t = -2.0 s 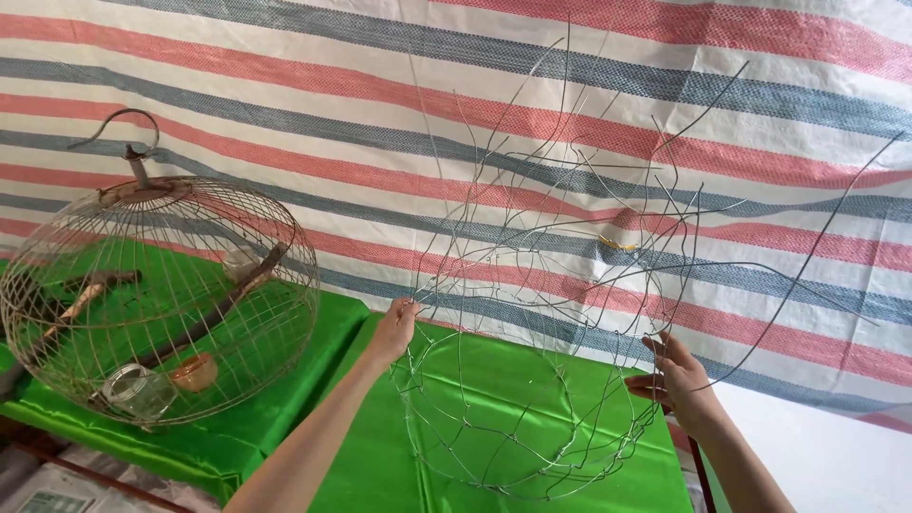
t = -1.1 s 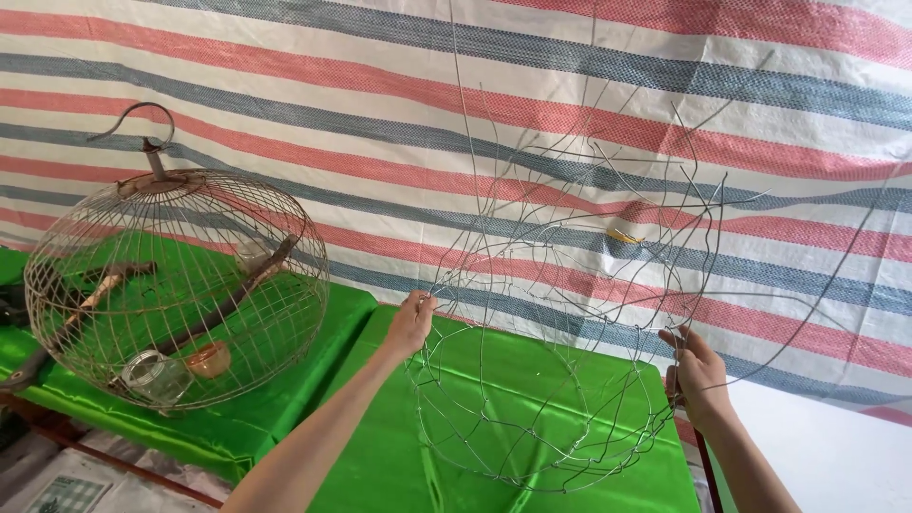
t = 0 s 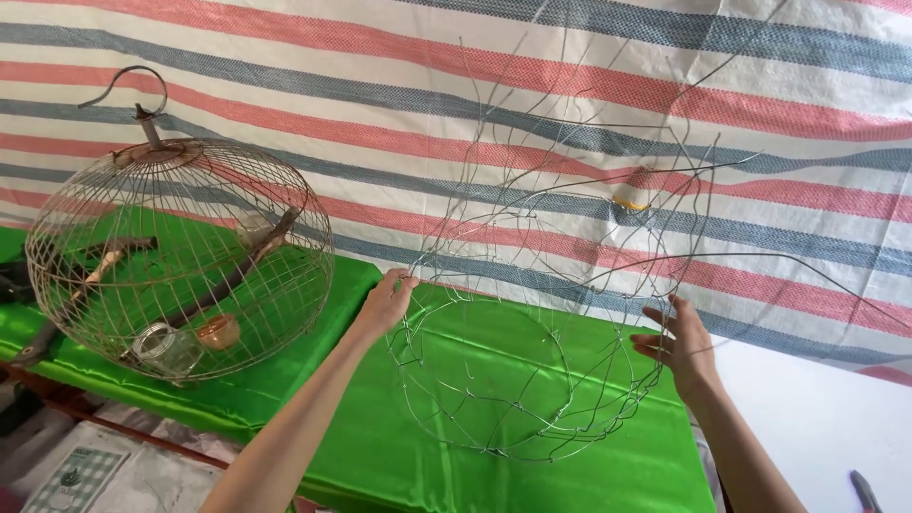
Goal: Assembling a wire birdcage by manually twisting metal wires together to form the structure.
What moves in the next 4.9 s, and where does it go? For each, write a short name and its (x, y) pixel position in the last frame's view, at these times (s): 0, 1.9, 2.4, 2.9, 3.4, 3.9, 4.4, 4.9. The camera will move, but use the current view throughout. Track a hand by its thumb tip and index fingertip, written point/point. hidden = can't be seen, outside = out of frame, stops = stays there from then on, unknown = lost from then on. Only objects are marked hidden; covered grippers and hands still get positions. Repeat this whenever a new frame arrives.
left hand: (419, 280)/(412, 276) (399, 363)/(396, 361) (403, 360)/(398, 359) (404, 358)/(400, 357) (404, 358)/(400, 359) (402, 368)/(401, 356) (408, 362)/(406, 341) (410, 349)/(413, 342)
right hand: (685, 304)/(673, 299) (563, 400)/(566, 396) (567, 398)/(568, 397) (572, 396)/(572, 397) (573, 394)/(575, 393) (576, 391)/(577, 392) (574, 398)/(574, 379) (585, 392)/(579, 379)

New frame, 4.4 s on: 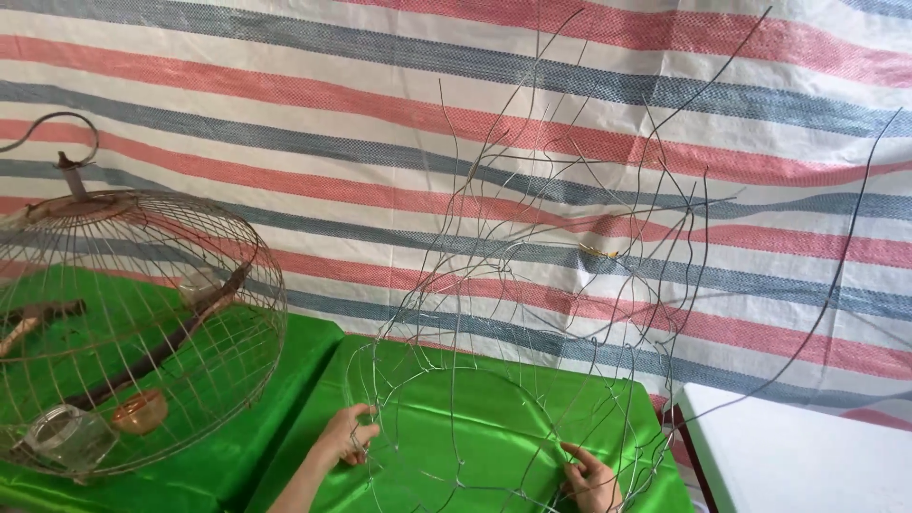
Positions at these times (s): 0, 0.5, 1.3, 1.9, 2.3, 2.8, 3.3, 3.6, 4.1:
left hand: (376, 436)/(374, 411) (379, 420)/(382, 411) (383, 422)/(385, 418) (339, 335)/(339, 325) (450, 292)/(449, 267) (410, 313)/(438, 302) (418, 341)/(425, 337) (410, 331)/(418, 323) (439, 300)/(437, 270)
right hand: (564, 466)/(561, 444) (575, 459)/(567, 444) (571, 463)/(569, 447) (761, 342)/(731, 320) (701, 299)/(668, 274) (651, 339)/(683, 260) (632, 353)/(681, 257) (624, 365)/(673, 263) (614, 360)/(671, 262)

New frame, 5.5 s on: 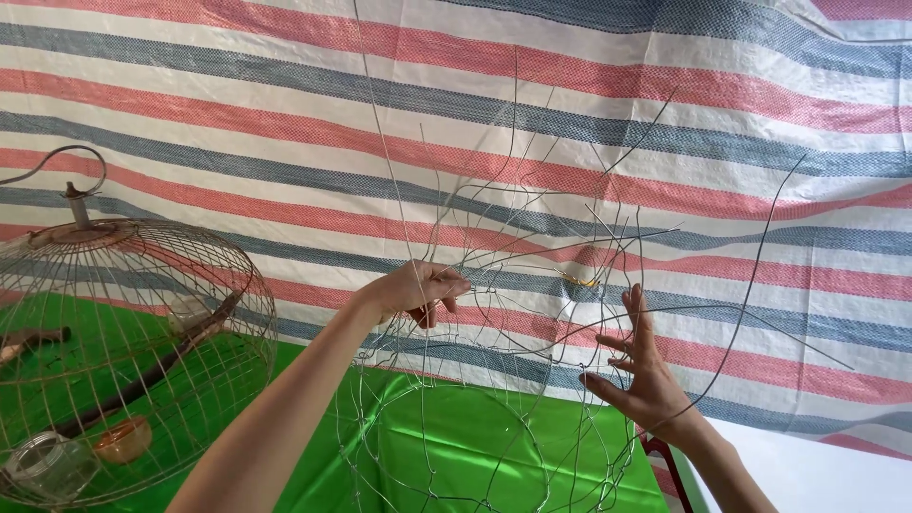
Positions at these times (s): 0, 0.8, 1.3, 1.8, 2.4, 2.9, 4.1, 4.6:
left hand: (465, 288)/(467, 291) (466, 278)/(460, 283) (462, 275)/(450, 271) (449, 269)/(444, 268) (433, 269)/(433, 274) (430, 270)/(432, 274) (443, 265)/(440, 269) (441, 249)/(443, 252)
right hand: (584, 381)/(642, 291) (613, 380)/(649, 308) (624, 367)/(627, 334) (596, 389)/(585, 374) (625, 383)/(625, 341) (616, 375)/(602, 364) (801, 372)/(794, 363) (709, 367)/(725, 330)

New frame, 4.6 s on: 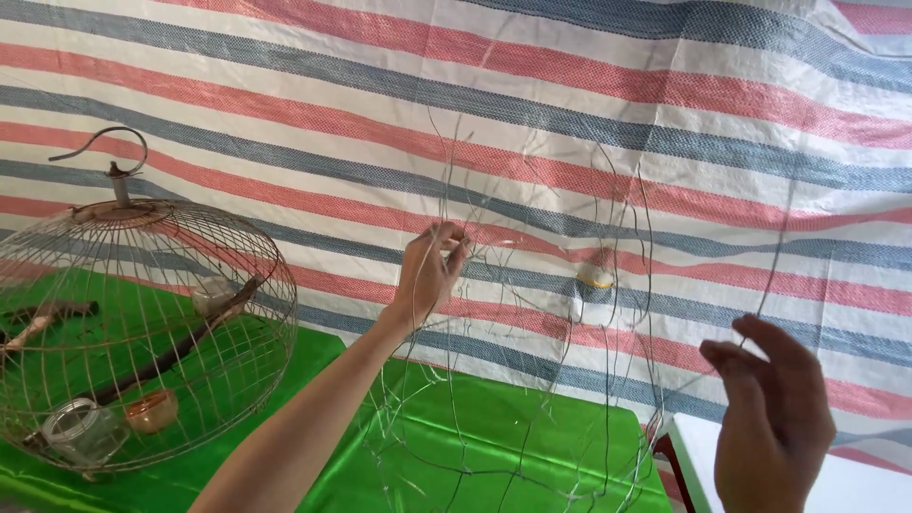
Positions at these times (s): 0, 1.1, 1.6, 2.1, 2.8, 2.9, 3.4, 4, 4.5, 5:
unfinished silver wire cage frame: (516, 370) (514, 393) (514, 393) (514, 393) (516, 383) (520, 376) (520, 372) (513, 367) stops
left hand: (466, 240)/(467, 243) (368, 327)/(367, 323) (328, 403)/(307, 402) (368, 315)/(369, 304) (436, 306)/(437, 300) (438, 305)/(440, 300) (446, 302)/(453, 296) stops
right hand: (726, 361)/(744, 326) (741, 386)/(742, 355) (742, 405)/(742, 367) (783, 451)/(789, 385) (534, 376)/(538, 310) (529, 363)/(532, 298) (505, 303)/(506, 297) (499, 311)/(503, 303) (463, 288)/(492, 302) (464, 283)/(494, 284)

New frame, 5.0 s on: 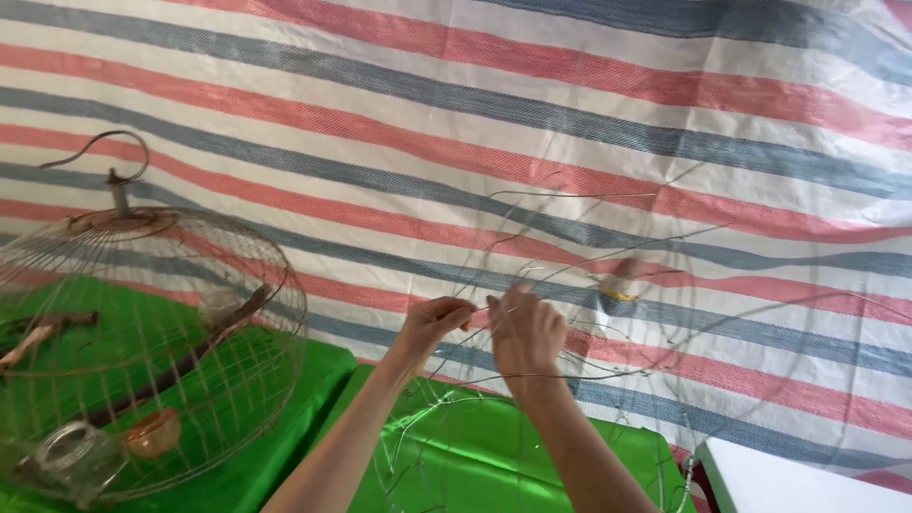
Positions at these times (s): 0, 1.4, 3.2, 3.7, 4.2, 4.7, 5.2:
unfinished silver wire cage frame: (539, 392) (539, 387) (468, 356) (513, 378) (516, 374) stops
left hand: (470, 314)/(477, 311) (431, 345)/(444, 323) (426, 341)/(437, 325) (432, 332)/(442, 318) (460, 296)/(466, 289) (467, 292)/(464, 282) (470, 293)/(477, 281)

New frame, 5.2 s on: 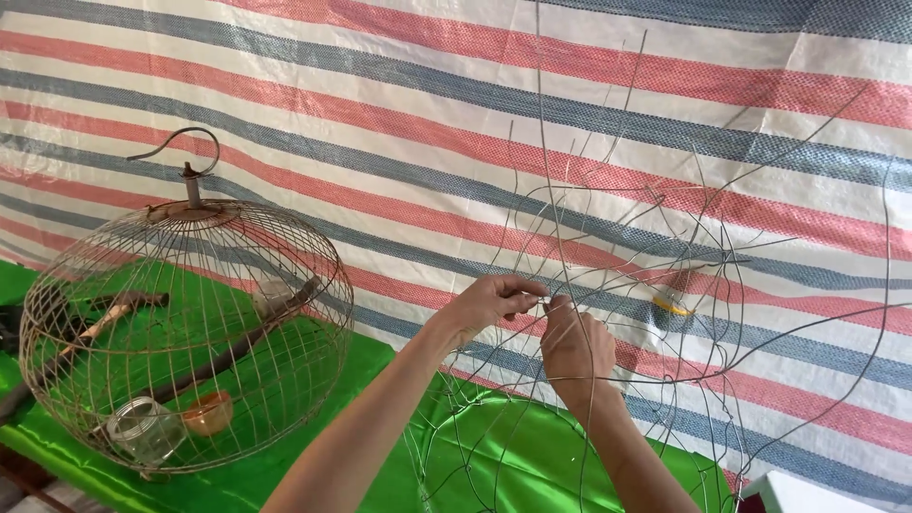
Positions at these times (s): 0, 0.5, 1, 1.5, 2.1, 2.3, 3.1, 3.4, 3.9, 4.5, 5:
left hand: (538, 303)/(544, 291) (537, 305)/(535, 288) (540, 302)/(534, 285) (507, 273)/(525, 268) (487, 328)/(489, 311) (478, 340)/(488, 305) (471, 326)/(475, 311) (452, 323)/(459, 318) (458, 345)/(470, 339) (464, 352)/(473, 342) (481, 306)/(482, 304)
right hand: (549, 315)/(555, 318) (548, 312)/(558, 314) (548, 310)/(552, 326) (555, 317)/(551, 323) (553, 322)/(555, 338) (550, 318)/(549, 336) (552, 309)/(551, 319) (550, 314)/(550, 332) (544, 312)/(550, 321) (554, 293)/(543, 294) (557, 307)/(545, 295)

